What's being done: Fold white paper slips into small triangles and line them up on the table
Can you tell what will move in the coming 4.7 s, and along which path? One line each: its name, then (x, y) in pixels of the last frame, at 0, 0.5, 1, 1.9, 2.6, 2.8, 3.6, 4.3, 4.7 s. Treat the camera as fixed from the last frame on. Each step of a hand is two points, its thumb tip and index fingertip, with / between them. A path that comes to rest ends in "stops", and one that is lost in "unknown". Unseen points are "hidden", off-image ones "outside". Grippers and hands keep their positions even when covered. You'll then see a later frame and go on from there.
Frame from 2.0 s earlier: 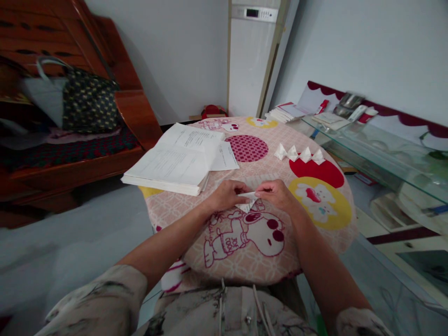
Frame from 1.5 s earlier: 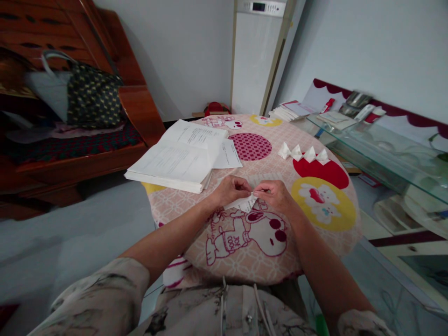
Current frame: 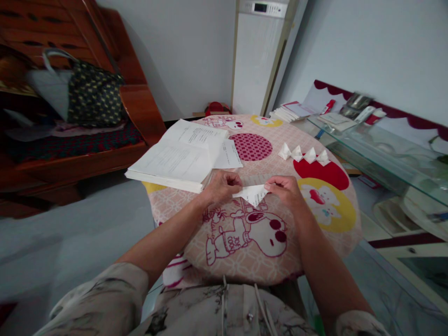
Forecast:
folded white paper slip: (253, 194) (255, 182) (252, 183) (262, 174) (263, 174) (261, 175) (254, 179) stops
left hand: (242, 190)/(240, 192) (242, 171)/(241, 172) (250, 175)/(245, 178) (248, 173)/(250, 167) (251, 176)/(255, 175) (251, 177)/(253, 177) (254, 175)/(249, 176) (259, 185)/(255, 175) (257, 179)/(252, 174)
right hand: (265, 186)/(265, 190) (271, 179)/(270, 183) (265, 182)/(263, 186) (262, 176)/(259, 181) (261, 177)/(259, 183) (258, 179)/(257, 185) (260, 171)/(258, 173) (259, 173)/(257, 178) (257, 173)/(258, 179)

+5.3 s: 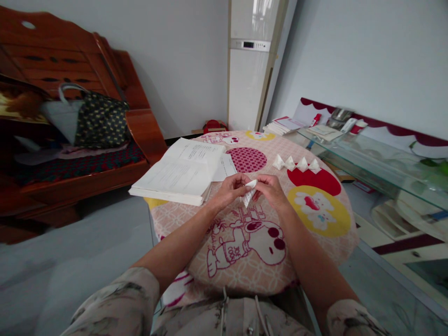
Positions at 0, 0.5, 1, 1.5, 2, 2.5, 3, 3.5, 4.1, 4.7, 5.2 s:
folded white paper slip: (250, 191) (249, 192) (247, 192) (252, 188) (250, 182) (248, 193) (250, 191) (250, 194) (251, 192) stops
left hand: (254, 187)/(249, 187) (253, 184)/(249, 188) (252, 184)/(245, 188) (252, 186)/(246, 191) (243, 180)/(239, 185) (245, 178)/(242, 186) (249, 181)/(246, 188) (254, 187)/(249, 188) (256, 191)/(251, 187) (256, 189)/(253, 186) (253, 189)/(254, 186)
right hand: (251, 184)/(253, 190) (249, 188)/(254, 192) (248, 192)/(250, 194) (260, 179)/(259, 184) (262, 182)/(261, 185) (252, 188)/(251, 183) (254, 185)/(254, 188) (256, 186)/(255, 189) (255, 184)/(255, 187) stops

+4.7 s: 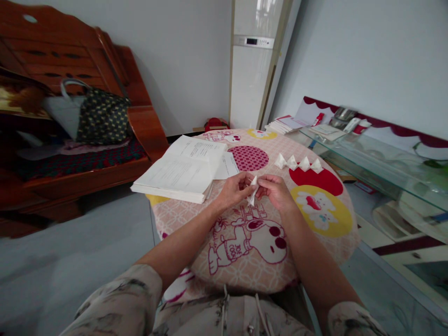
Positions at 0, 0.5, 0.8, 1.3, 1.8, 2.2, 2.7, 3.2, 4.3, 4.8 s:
folded white paper slip: (253, 190) (255, 188) (253, 189) (251, 187) (252, 190) (252, 191) (253, 194) (252, 192) (240, 174) (243, 174)
left hand: (258, 187)/(255, 184) (255, 188)/(256, 185) (252, 188)/(253, 186) (250, 185)/(252, 188) (251, 187)/(248, 188) (250, 187)/(248, 189) (250, 188)/(247, 191) (252, 178)/(249, 183) (229, 162)/(228, 172) (230, 169)/(232, 169)

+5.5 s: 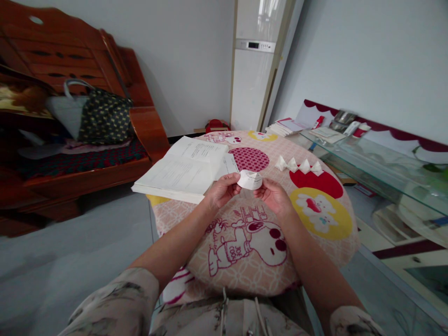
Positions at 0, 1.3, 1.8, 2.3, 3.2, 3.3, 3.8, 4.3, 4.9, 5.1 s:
folded white paper slip: (250, 180) (249, 181) (248, 184) (247, 184) (252, 182) (250, 182) (253, 192) (254, 190) stops
left hand: (242, 174)/(239, 179) (241, 181)/(232, 184) (245, 187)/(236, 188) (244, 186)/(237, 188) (245, 183)/(241, 184) (243, 183)/(240, 184) (246, 190)/(244, 191) (249, 190)/(246, 184) (249, 184)/(245, 176) (248, 184)/(245, 176)
right hand: (262, 180)/(258, 183) (249, 191)/(248, 193) (259, 178)/(256, 179) (257, 181)/(255, 182) (261, 180)/(259, 180) (259, 181)/(258, 180) (256, 185)/(256, 186) (259, 182)/(259, 185) (262, 179)/(261, 182) (261, 179)/(261, 183)

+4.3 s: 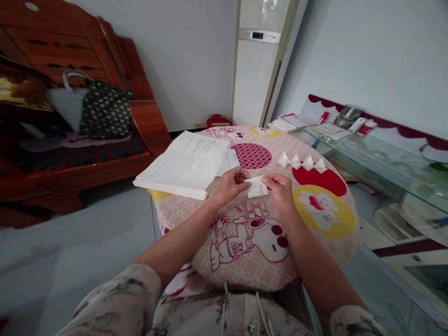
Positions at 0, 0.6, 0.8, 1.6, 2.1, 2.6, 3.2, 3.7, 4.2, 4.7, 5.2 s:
left hand: (251, 186)/(248, 180) (251, 180)/(248, 172) (250, 180)/(247, 172) (254, 182)/(255, 182) (257, 189)/(254, 185) (255, 188)/(250, 186) (255, 182)/(248, 189) (255, 181)/(250, 188) (254, 183)/(248, 190) (255, 180)/(248, 188) (258, 188)/(250, 192)
right hand: (262, 179)/(261, 181) (265, 175)/(264, 178) (264, 176)/(264, 180) (265, 180)/(266, 185) (267, 178)/(270, 185) (265, 177)/(267, 185) (265, 176)/(267, 185) (261, 178)/(265, 188) (258, 180)/(261, 188) (263, 177)/(266, 185) (265, 177)/(267, 186)

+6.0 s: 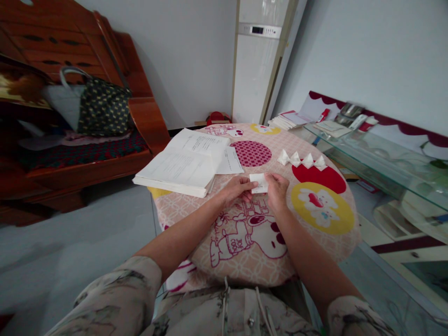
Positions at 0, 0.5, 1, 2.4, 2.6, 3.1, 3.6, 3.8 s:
folded white paper slip: (258, 183) (249, 174) (248, 179) (255, 190) stops
left hand: (261, 187)/(254, 191) (253, 180)/(248, 186) (248, 178)/(247, 182) (249, 194)/(253, 194) (249, 194)/(253, 195) (248, 199)/(253, 201) (251, 197)/(252, 201) (249, 197)/(249, 199)
right hand: (266, 174)/(265, 181) (254, 180)/(254, 187) (255, 178)/(253, 186) (266, 186)/(258, 182) (262, 188)/(253, 188) (262, 195)/(253, 195) (259, 197)/(252, 196) (257, 197)/(253, 199)

